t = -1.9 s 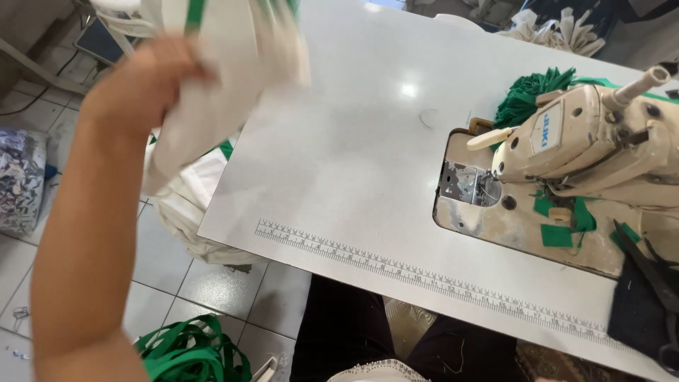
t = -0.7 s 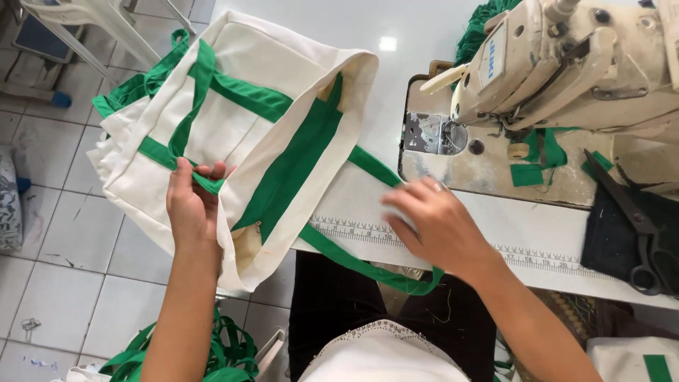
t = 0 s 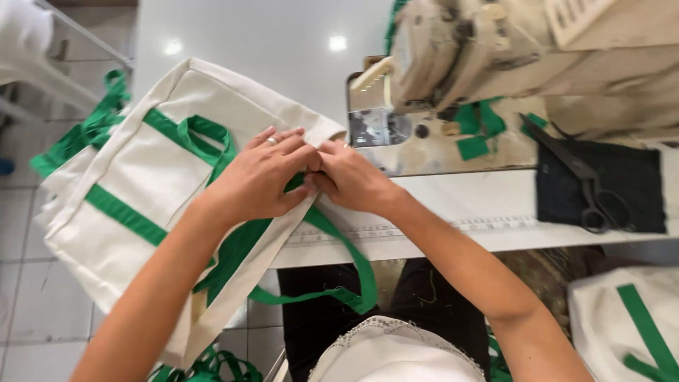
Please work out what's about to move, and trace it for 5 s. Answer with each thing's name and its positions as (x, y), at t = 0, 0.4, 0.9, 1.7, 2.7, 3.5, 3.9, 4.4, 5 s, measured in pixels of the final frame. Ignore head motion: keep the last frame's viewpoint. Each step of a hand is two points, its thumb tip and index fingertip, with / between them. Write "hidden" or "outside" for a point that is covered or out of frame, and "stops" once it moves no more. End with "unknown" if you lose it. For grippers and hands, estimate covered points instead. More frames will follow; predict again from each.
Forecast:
white tote bag with green straps: (180, 196) (212, 186) (260, 184) (239, 174) (226, 178) stops
small green fabric piece: (473, 147) (473, 147) (429, 155) (384, 140) (391, 147) (367, 151) (365, 150) (354, 155) (354, 154)
left hand: (309, 195)/(307, 173) (338, 191)/(328, 188) (384, 194)/(385, 197) (382, 170)/(374, 158) (357, 162)/(362, 144) (356, 165)/(369, 136) (356, 164)/(360, 153) (354, 163)/(354, 156) (350, 163)/(357, 146)
right hand: (306, 178)/(314, 172) (383, 185)/(382, 178) (426, 181)/(421, 176) (394, 158)/(392, 147) (400, 150)/(395, 140) (378, 152)/(369, 149) (375, 153)/(369, 142) (363, 165)/(357, 151) (358, 167)/(365, 149)

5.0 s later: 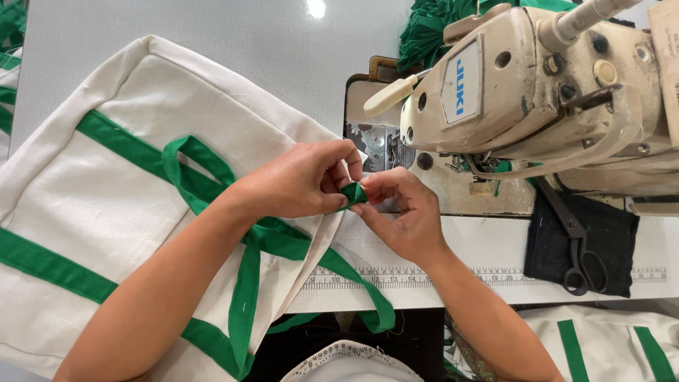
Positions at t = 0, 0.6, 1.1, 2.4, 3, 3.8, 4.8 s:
white tote bag with green straps: (168, 202) (164, 207) (162, 220) (155, 230) (155, 229) (148, 233) (153, 226)
black scissors: (573, 228) (573, 228) (573, 228) (442, 249) (480, 256) (588, 234) (588, 234)
left hand: (346, 202)/(357, 180) (345, 191)/(358, 183) (343, 193)/(356, 198) (347, 195)/(344, 194) (347, 196)/(347, 193) (348, 202)/(355, 193) (352, 195)/(362, 184)
right hand: (354, 205)/(366, 186) (384, 250)/(384, 254) (467, 200)/(465, 192) (391, 215)/(407, 218) (435, 217)/(437, 224) (365, 200)/(376, 184) (369, 194)/(370, 184)

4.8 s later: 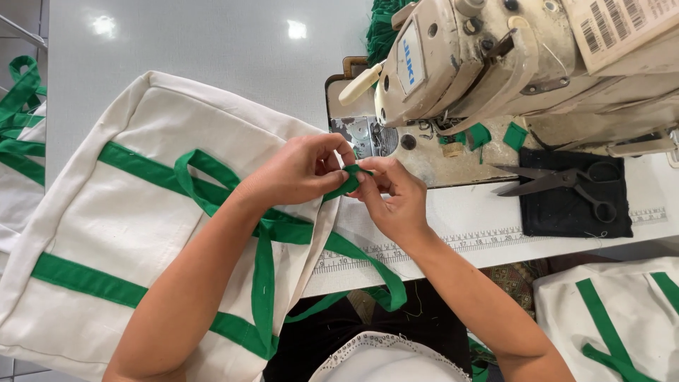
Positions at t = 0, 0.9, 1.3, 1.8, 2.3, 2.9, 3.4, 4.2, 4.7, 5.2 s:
left hand: (344, 178)/(351, 168) (341, 177)/(346, 170) (344, 175)/(354, 164) (345, 172)/(357, 164) (349, 171)/(361, 164) (352, 172)/(365, 165) (356, 171)/(360, 166) (348, 184)/(359, 161) (348, 187)/(359, 158) (349, 188)/(353, 176)
right hand: (358, 174)/(357, 164) (407, 205)/(403, 210) (359, 174)/(362, 163) (377, 162)/(360, 163) (376, 167)/(360, 167) (361, 180)/(362, 170) (362, 183)/(363, 167) (368, 176)/(368, 173) (368, 173)/(368, 173) (362, 177)/(364, 180)

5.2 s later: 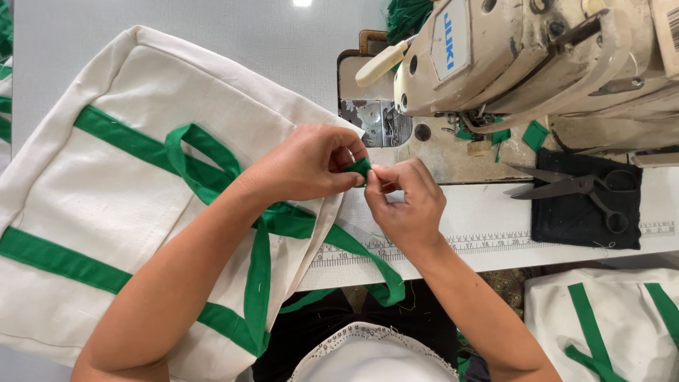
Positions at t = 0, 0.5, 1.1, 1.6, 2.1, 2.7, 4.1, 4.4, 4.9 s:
white tote bag with green straps: (159, 199) (159, 200) (157, 202) (158, 203) (157, 199) (163, 208) (208, 191) (209, 186) (212, 182)
small green fabric piece: (360, 170) (357, 173) (347, 185) (355, 184) (355, 180) (361, 178) (385, 181) (388, 177) (385, 172)
left hand: (357, 179)/(362, 166) (354, 168)/(364, 164) (358, 174)/(359, 170) (357, 172)/(363, 173) (352, 167)/(361, 167) (350, 176)/(361, 159) (358, 225)/(384, 190) (361, 225)/(385, 180) (366, 229)/(383, 182)
right hand: (372, 168)/(374, 171) (366, 174)/(363, 177) (356, 184)/(355, 188) (373, 178)/(373, 170) (357, 190)/(372, 177) (362, 192)/(359, 188) (391, 214)/(381, 195) (396, 210)/(386, 191) (397, 218)/(385, 189)

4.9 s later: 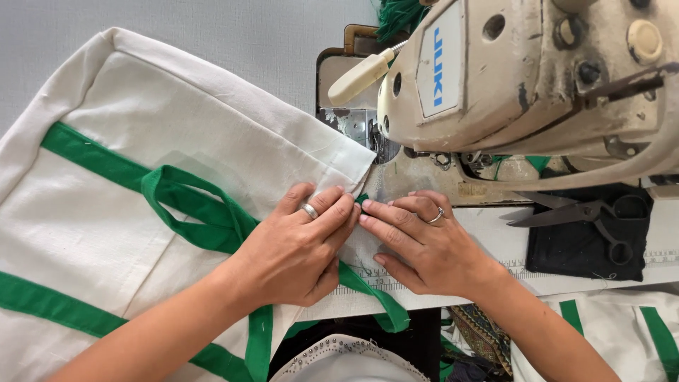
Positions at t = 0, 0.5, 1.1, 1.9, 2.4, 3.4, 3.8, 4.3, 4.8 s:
white tote bag with green straps: (151, 212) (155, 219) (156, 199) (168, 176) (170, 167) (169, 146) (169, 144) (165, 148) (176, 149)
small green fabric piece: (362, 199) (363, 202) (360, 189) (378, 158) (377, 158) (376, 151) stops
left hand: (337, 263)/(359, 211) (350, 256)/(357, 204) (349, 230)/(354, 182) (365, 201)/(368, 159) (364, 198)/(369, 156) (366, 182)/(371, 144) (363, 183)/(370, 150) (365, 148)/(360, 153) (376, 143)/(366, 155)
right hand: (372, 254)/(360, 220) (377, 242)/(364, 217) (373, 226)/(365, 198) (388, 208)/(382, 170) (389, 201)/(379, 172) (398, 181)/(382, 163) (398, 177)/(385, 160) (407, 165)/(396, 147) (393, 168)/(395, 152)

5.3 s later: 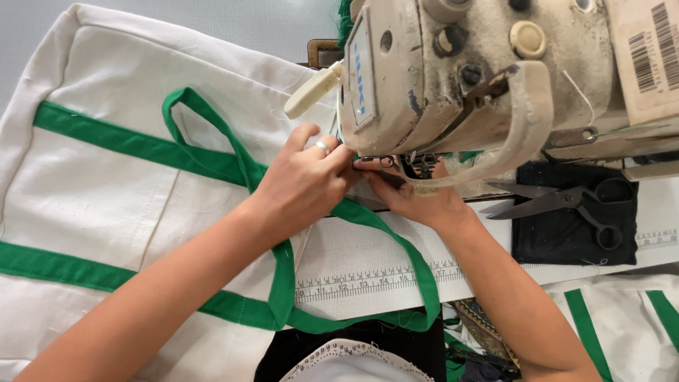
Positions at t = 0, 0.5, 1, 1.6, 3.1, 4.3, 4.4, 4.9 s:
white tote bag with green straps: (157, 175) (150, 164) (137, 161) (135, 164) (142, 151) (142, 152) (143, 161) (146, 162)
left hand: (355, 169)/(351, 164) (325, 209)/(342, 169) (318, 207)/(336, 162) (323, 209)/(333, 161) (320, 209)/(342, 161) (317, 212)/(338, 165) (318, 214)/(338, 163) (322, 217)/(342, 161)
right hand: (363, 172)/(365, 168) (362, 179)/(363, 169) (371, 176)/(367, 145) (366, 163)/(361, 132) (617, 168)/(623, 168) (403, 162)/(362, 165) (390, 171)/(363, 162) (388, 181)/(363, 159)

